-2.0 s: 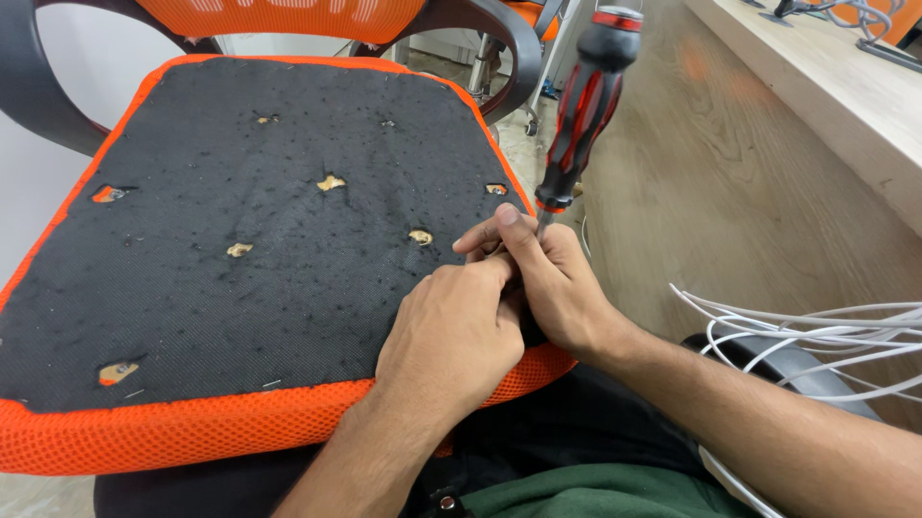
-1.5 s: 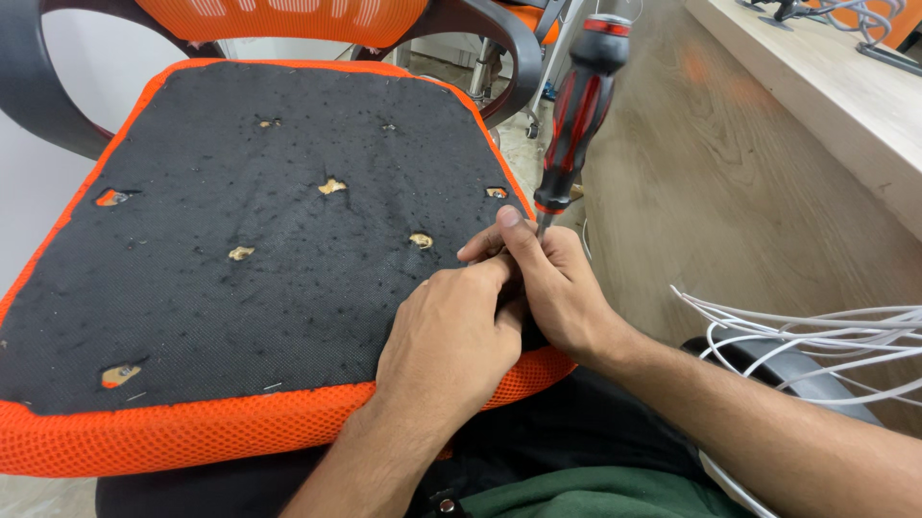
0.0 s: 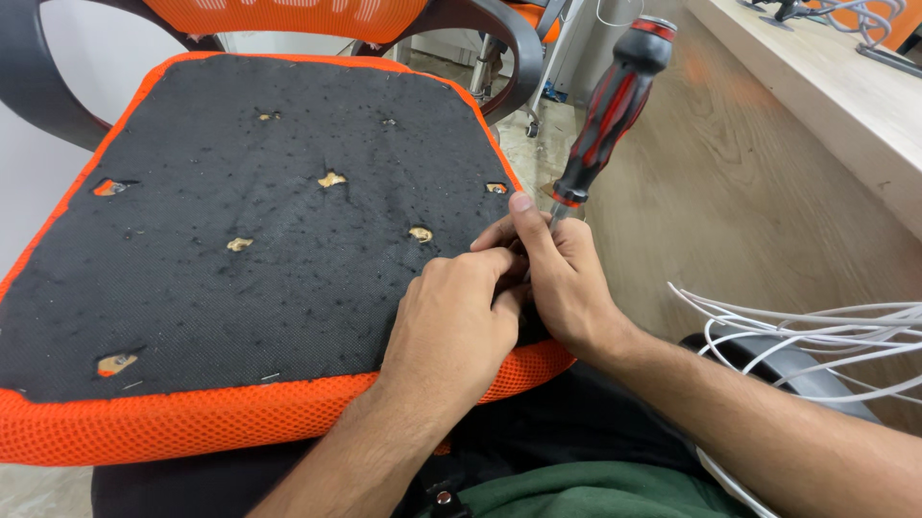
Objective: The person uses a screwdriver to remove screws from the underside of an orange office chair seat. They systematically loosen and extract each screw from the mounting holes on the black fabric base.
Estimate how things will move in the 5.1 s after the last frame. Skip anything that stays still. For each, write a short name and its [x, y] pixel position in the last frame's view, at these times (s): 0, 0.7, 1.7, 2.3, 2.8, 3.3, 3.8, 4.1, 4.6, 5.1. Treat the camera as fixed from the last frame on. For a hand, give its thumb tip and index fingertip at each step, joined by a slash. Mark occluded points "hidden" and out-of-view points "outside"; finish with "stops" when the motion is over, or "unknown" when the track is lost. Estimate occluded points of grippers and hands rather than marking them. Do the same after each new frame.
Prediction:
red and black screwdriver: [589, 152] [595, 156] [582, 155] [571, 154] [570, 152] [573, 151] [579, 151] [569, 149] [570, 153] [580, 155]

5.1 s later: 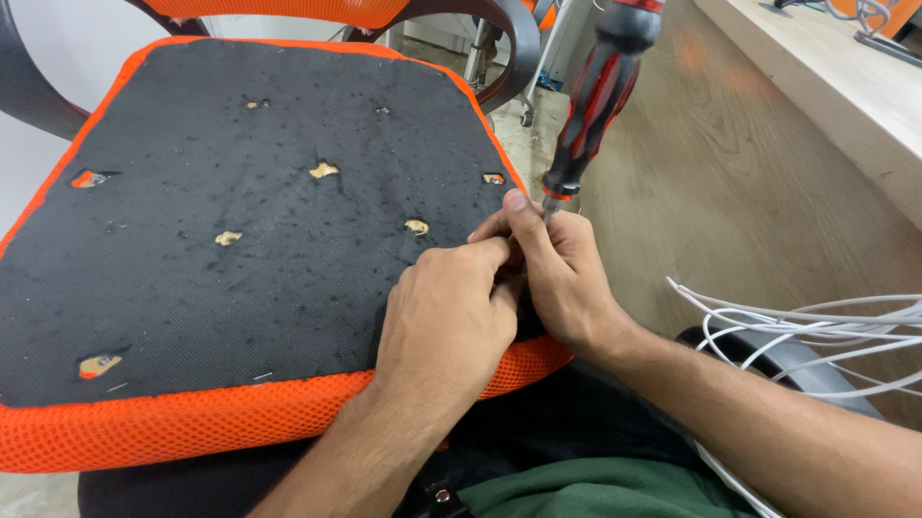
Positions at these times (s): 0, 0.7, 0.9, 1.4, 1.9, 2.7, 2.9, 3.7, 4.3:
red and black screwdriver: [578, 142] [557, 140] [559, 141] [572, 143] [580, 143] [570, 139] [563, 137] [570, 142] [583, 148]
left hand: [521, 279]/[513, 266] [519, 287]/[508, 268] [511, 286]/[511, 274] [515, 292]/[515, 276] [518, 293]/[517, 270] [512, 294]/[506, 269] [516, 287]/[504, 262] [510, 297]/[501, 280] [515, 292]/[512, 275]

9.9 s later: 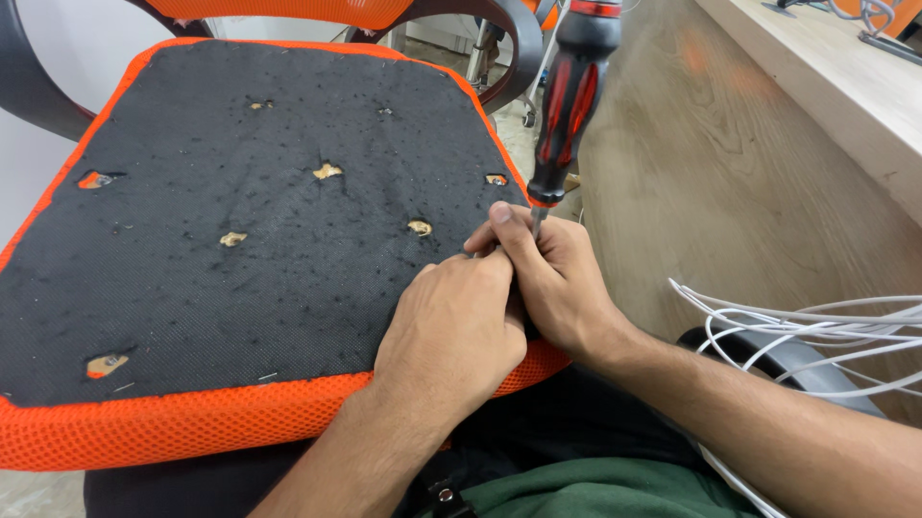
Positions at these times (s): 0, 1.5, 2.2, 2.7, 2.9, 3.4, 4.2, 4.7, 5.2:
red and black screwdriver: [556, 147] [546, 146] [569, 154] [560, 150] [559, 149] [571, 152] [556, 148] [623, 196] [589, 165]
right hand: [500, 208]/[476, 254] [505, 206]/[470, 256] [508, 204]/[478, 254] [509, 208]/[479, 254] [510, 205]/[481, 252] [514, 202]/[482, 251] [512, 204]/[481, 238] [522, 203]/[488, 240] [522, 202]/[485, 239]

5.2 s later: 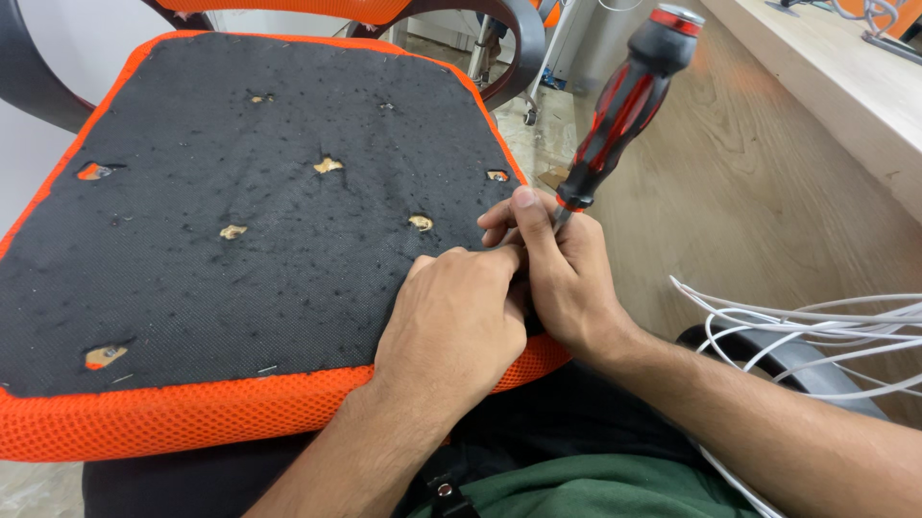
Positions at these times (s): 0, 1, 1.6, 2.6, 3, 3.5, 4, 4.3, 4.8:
red and black screwdriver: [595, 155] [584, 152] [581, 149] [577, 147] [580, 150] [557, 145] [538, 139] stops
left hand: [507, 293]/[511, 280] [513, 294]/[507, 287] [513, 289]/[514, 273] [506, 288]/[507, 270] [504, 294]/[508, 273] [513, 280]/[511, 259] [519, 268]/[525, 271] [526, 270]/[524, 266] [527, 274]/[516, 278]
right hand: [527, 192]/[489, 230] [523, 195]/[489, 232] [520, 200]/[491, 231] [521, 197]/[491, 230] [521, 200]/[492, 231] [512, 207]/[492, 216] [603, 134]/[509, 159] [565, 158]/[525, 168] [562, 156]/[524, 178]

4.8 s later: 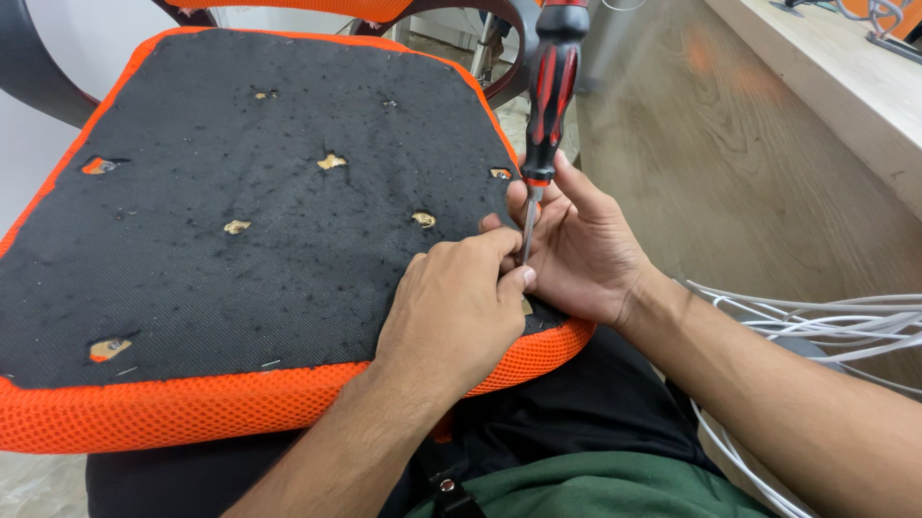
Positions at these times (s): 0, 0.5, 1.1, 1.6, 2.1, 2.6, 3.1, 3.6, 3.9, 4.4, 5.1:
red and black screwdriver: [542, 138] [534, 139] [524, 137] [537, 139] [545, 140] [540, 144] [537, 141] [530, 141] [525, 142] [540, 142] [519, 141]
left hand: [528, 271]/[517, 275] [527, 279]/[512, 279] [526, 282]/[512, 281] [527, 288]/[514, 279] [530, 292]/[513, 274] [531, 285]/[512, 274] [528, 284]/[512, 272] [529, 284]/[509, 266] [528, 284]/[510, 264] [528, 280]/[513, 265] [524, 278]/[509, 255]
right hand: [563, 154]/[525, 176] [560, 146]/[518, 176] [553, 151]/[524, 191] [558, 147]/[517, 178] [572, 143]/[534, 181] [560, 153]/[532, 176] [568, 152]/[526, 178] [554, 152]/[513, 172] [550, 153]/[507, 169] [558, 155]/[524, 175] [546, 152]/[502, 174]

